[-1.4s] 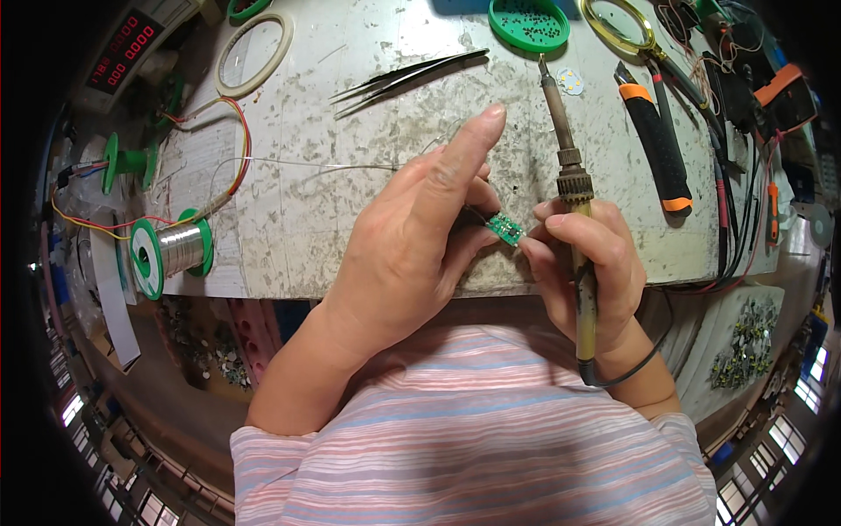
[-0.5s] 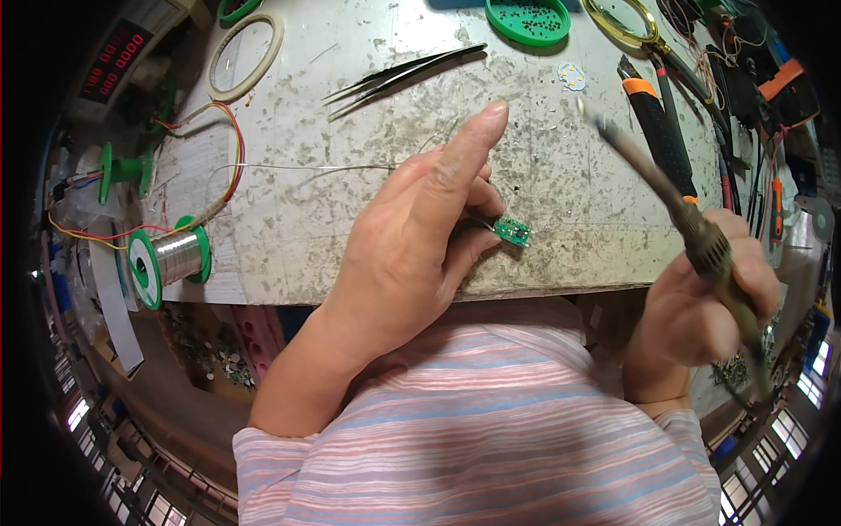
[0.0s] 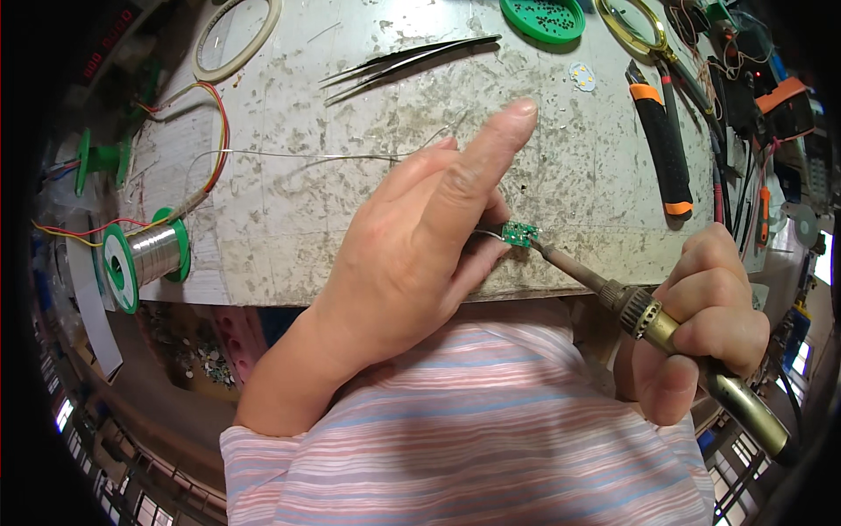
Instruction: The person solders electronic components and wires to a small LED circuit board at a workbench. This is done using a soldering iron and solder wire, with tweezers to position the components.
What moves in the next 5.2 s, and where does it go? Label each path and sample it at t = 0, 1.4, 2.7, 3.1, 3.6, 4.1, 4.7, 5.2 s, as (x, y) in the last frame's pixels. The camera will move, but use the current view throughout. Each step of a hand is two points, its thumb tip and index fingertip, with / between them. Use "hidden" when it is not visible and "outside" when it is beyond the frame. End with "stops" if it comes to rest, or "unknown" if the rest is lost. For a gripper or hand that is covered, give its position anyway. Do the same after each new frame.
soldering iron: (644, 316) (782, 226) (750, 219) (717, 215) (692, 188) (689, 195) (687, 210) (674, 228)
small green circuit board with wired LED disc: (520, 235) (519, 241) (527, 235) (536, 213) (529, 221) (521, 215) stops
black metal tweezers: (409, 62) (409, 62) (409, 62) (409, 62) (409, 62) (367, 31) (304, 21) outside
left hand: (486, 241)/(516, 103) (467, 240)/(485, 112) (477, 215)/(537, 171) (501, 200)/(550, 176) (473, 202)/(514, 181) (356, 61)/(344, 49) (362, 34)/(353, 7) outside
right hand: (642, 395)/(678, 337) (794, 245)/(786, 224) (750, 230)/(751, 216) (706, 259)/(721, 235) (682, 235)/(702, 209) (683, 242)/(700, 218) (687, 264)/(700, 233) (673, 268)/(686, 252)

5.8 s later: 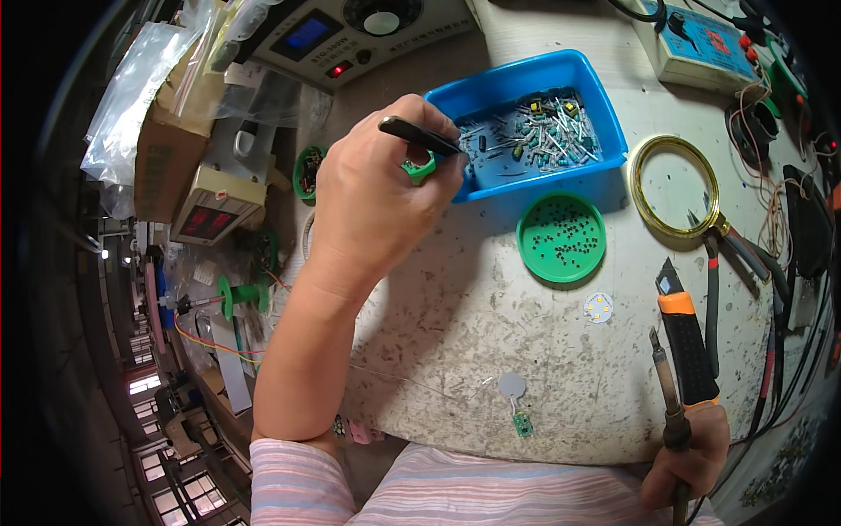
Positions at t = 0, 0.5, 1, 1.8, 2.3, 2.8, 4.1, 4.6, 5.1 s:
soldering iron: (677, 431) (675, 439) (673, 425) (716, 382) (707, 383) (707, 382) (576, 448) stops
black metal tweezers: (424, 137) (421, 129) (382, 142) (392, 364) (392, 363) (392, 365) stops
left hand: (451, 161)/(441, 143) (456, 155)/(441, 138) (431, 164)/(421, 151) (425, 365)/(409, 362) stops
right hand: (658, 462)/(671, 455) (624, 504)/(659, 466) (636, 481)/(643, 477) (702, 430)/(722, 401) (693, 431)/(713, 396) (693, 432)/(712, 400) (583, 481)/(609, 449) (583, 474)/(599, 452) (582, 477)/(596, 455)

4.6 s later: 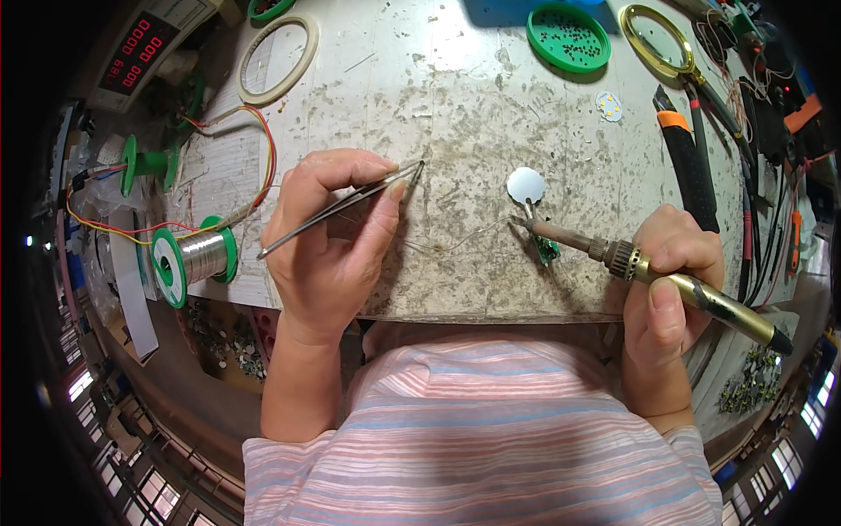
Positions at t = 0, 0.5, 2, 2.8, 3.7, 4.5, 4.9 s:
soldering iron: (626, 260) (625, 263) (676, 292) (672, 284) (659, 276) stops
black metal tweezers: (342, 206) (341, 206) (437, 300) (453, 290) stops
left hand: (396, 188)/(373, 172) (395, 189)/(371, 173) (489, 273)/(492, 256) (498, 271)/(502, 253) (502, 269)/(508, 250) (525, 273)/(512, 249) (504, 269)/(510, 250)
right hand: (646, 297)/(657, 260) (648, 299)/(656, 264) (714, 337)/(706, 299) (710, 356)/(702, 296) (688, 347)/(685, 290) (674, 375)/(679, 297) (673, 377)/(683, 296)

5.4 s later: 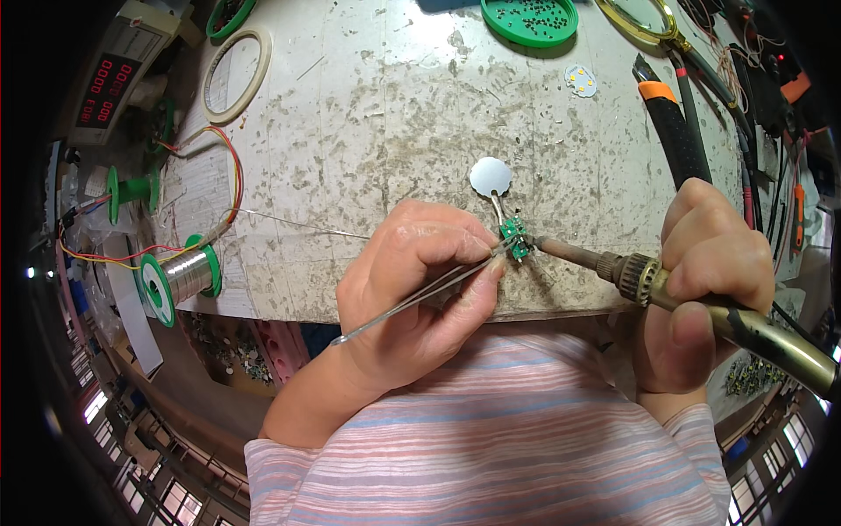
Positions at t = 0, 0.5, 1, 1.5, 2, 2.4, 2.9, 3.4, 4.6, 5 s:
soldering iron: (641, 279) (635, 278) (642, 279) (659, 270) (652, 271) (646, 275) (638, 277) (634, 277) (652, 278) (674, 254)
right hand: (651, 394)/(670, 297) (651, 390)/(666, 290) (659, 393)/(673, 296) (703, 331)/(696, 284) (697, 324)/(693, 279) (676, 334)/(681, 281) (669, 345)/(674, 287) (655, 355)/(671, 287) (691, 336)/(692, 292) (723, 299)/(718, 248)

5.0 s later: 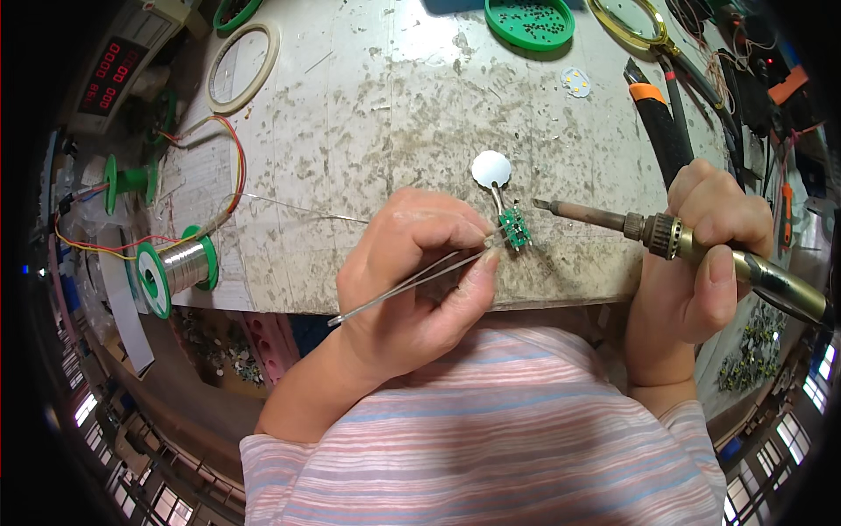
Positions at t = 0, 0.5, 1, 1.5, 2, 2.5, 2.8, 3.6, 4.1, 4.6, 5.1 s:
soldering iron: (664, 237) (645, 181) (564, 158) (567, 159) (569, 157) (555, 163) (594, 174) (571, 158) (554, 153) (550, 156) (545, 156)
small green circuit board with wired LED disc: (515, 230) (515, 230) (507, 234) (503, 240) (500, 245) (508, 240) (508, 238) (508, 235) (500, 233) stops
black metal tweezers: (414, 280) (346, 200) (398, 107) (387, 107) (387, 107) (387, 107) (387, 107) (383, 98) (388, 322) (408, 303) (405, 292)
left hand: (471, 250)/(468, 235) (364, 140)/(362, 114) (358, 143)/(384, 95) (464, 251)/(482, 208) (465, 261)/(476, 248) (510, 313)/(513, 269) (497, 276)/(526, 246) (346, 122)/(338, 97) (446, 284)/(430, 276) (472, 266)/(469, 256) (454, 258)/(459, 247)
right hand: (712, 274)/(705, 231) (596, 250)/(625, 227) (497, 251)/(529, 197) (504, 251)/(540, 204) (509, 243)/(534, 200) (536, 233)/(534, 209) (543, 246)/(568, 215) (522, 244)/(546, 199) (514, 243)/(533, 196) stops

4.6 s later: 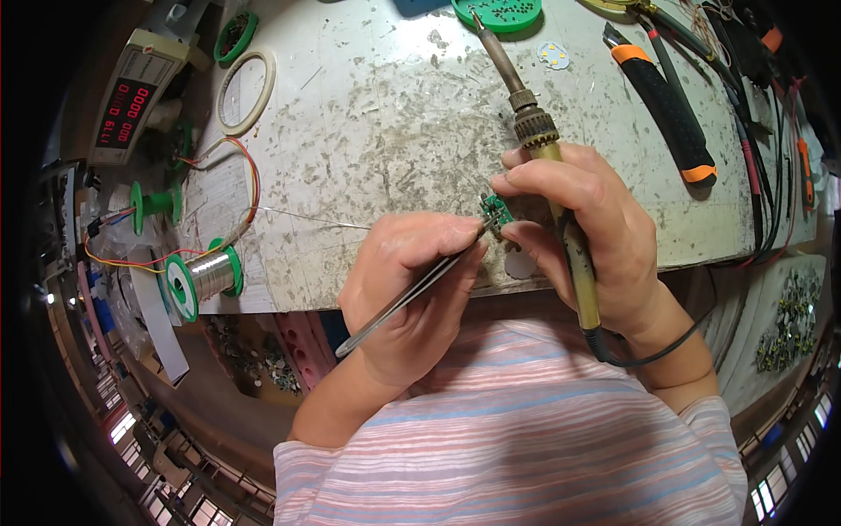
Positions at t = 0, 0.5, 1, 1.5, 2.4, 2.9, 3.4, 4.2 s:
soldering iron: (536, 131) (531, 132) (532, 132) (529, 133) (645, 282) (617, 266) (609, 265) (615, 274)
black metal tweezers: (411, 291) (409, 281) (373, 304) (359, 99) stops
strand of solder wire: (339, 224) (339, 224) (339, 224) (339, 224) (318, 248) stops
left hand: (475, 251)/(464, 238) (458, 245)/(456, 232) (455, 250)/(430, 229) (413, 198)/(391, 165) (478, 242)/(475, 242) (485, 241)/(479, 240) stops
right hand: (520, 227)/(523, 175) (514, 226)/(519, 177) (518, 227)/(520, 175) (518, 228)/(517, 177) (683, 351)/(684, 302) (636, 373)/(670, 284) (623, 362)/(659, 284) (642, 372)/(666, 295)

